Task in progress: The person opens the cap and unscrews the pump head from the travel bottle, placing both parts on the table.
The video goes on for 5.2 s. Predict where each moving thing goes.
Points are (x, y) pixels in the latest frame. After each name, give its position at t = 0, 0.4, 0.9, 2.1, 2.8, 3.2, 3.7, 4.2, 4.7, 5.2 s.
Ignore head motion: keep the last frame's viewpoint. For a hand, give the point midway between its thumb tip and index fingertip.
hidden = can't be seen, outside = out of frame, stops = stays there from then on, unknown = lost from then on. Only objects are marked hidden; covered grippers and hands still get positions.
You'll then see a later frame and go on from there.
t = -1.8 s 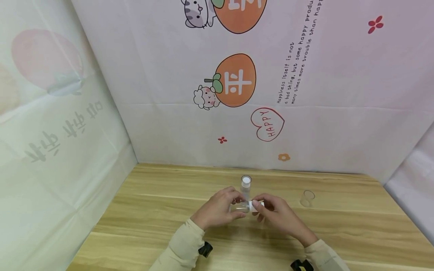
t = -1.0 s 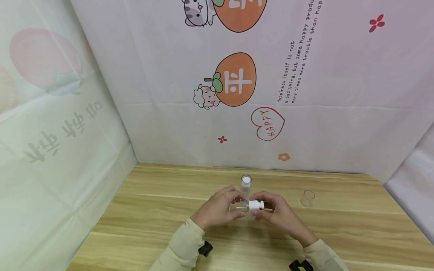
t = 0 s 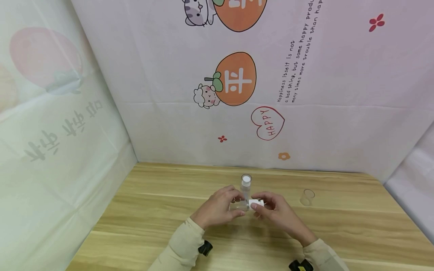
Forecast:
white pump head: (256, 204) (256, 204) (257, 203) (258, 203) (262, 203) (267, 202) (264, 199) stops
right hand: (255, 203) (255, 205) (255, 206) (256, 203) (260, 204) (265, 201) stops

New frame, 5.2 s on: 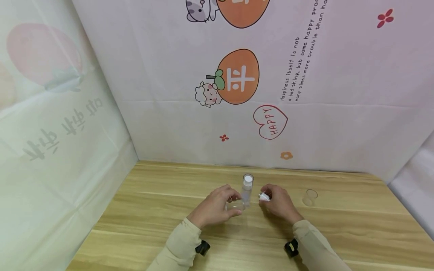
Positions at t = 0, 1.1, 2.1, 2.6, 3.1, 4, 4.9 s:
clear travel bottle body: (235, 205) (234, 204) (198, 188) (184, 184) (177, 184) (174, 185) (173, 183)
left hand: (245, 206) (243, 206) (208, 187) (192, 182) (181, 180) (178, 180) (179, 175)
right hand: (265, 198) (266, 197) (267, 203) (264, 210) (262, 212) stops

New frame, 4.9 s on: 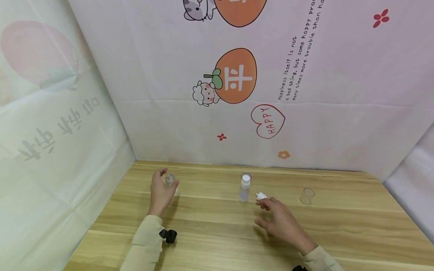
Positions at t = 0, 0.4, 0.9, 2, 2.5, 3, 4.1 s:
left hand: (177, 175) (184, 168) (211, 173) (249, 187) (250, 188) (250, 188) (243, 192)

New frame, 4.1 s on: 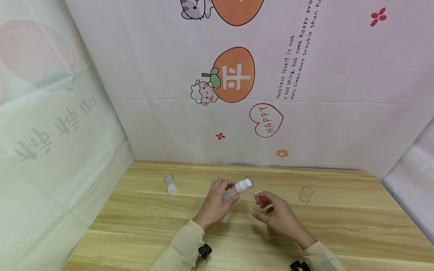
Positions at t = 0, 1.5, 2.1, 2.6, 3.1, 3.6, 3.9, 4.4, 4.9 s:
clear travel bottle with white pump: (235, 190) (241, 202) stops
clear plastic cap: (245, 184) (252, 201) stops
left hand: (242, 191) (245, 204) stops

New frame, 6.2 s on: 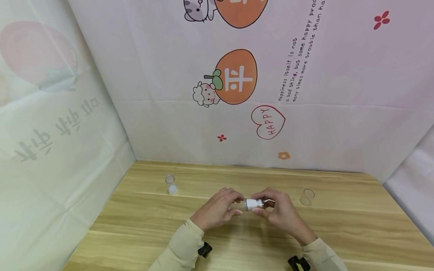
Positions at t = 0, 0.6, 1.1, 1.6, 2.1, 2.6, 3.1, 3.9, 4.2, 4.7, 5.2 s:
clear plastic cap: (256, 204) (255, 203) (256, 202) (257, 203) (257, 201) (259, 202) (263, 202) (267, 202) (273, 200) (278, 200) (289, 197)
right hand: (256, 205) (256, 205) (256, 204) (256, 203) (256, 203) (257, 203) (259, 203) (264, 202) (268, 201) (275, 199) (283, 195)

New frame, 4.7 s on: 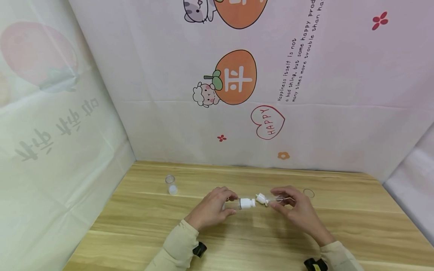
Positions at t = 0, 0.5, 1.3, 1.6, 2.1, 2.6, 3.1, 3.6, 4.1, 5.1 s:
clear plastic cap: (278, 199) (289, 196) (287, 196) (285, 197) (282, 196) stops
right hand: (275, 199) (282, 195) (285, 196) stops

